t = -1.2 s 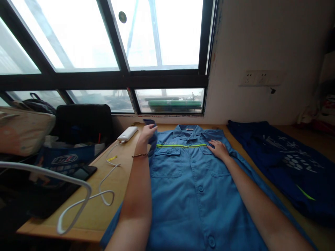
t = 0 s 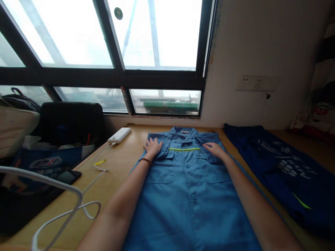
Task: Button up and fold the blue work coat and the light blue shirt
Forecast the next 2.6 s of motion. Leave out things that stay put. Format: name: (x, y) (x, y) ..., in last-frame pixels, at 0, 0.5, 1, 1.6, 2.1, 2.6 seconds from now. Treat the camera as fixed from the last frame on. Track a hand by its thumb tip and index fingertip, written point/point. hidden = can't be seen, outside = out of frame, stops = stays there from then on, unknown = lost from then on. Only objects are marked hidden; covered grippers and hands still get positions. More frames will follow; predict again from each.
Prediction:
light blue work shirt with a neon stripe: (187, 180) (187, 173) (185, 171) (192, 158) (193, 175) (194, 185)
left hand: (162, 141)/(156, 139) (155, 134)/(154, 132) (158, 127)/(156, 125) (157, 111)/(154, 109) (145, 175)/(146, 171) (131, 185)/(137, 181)
right hand: (205, 146)/(205, 144) (215, 137)/(217, 137) unknown

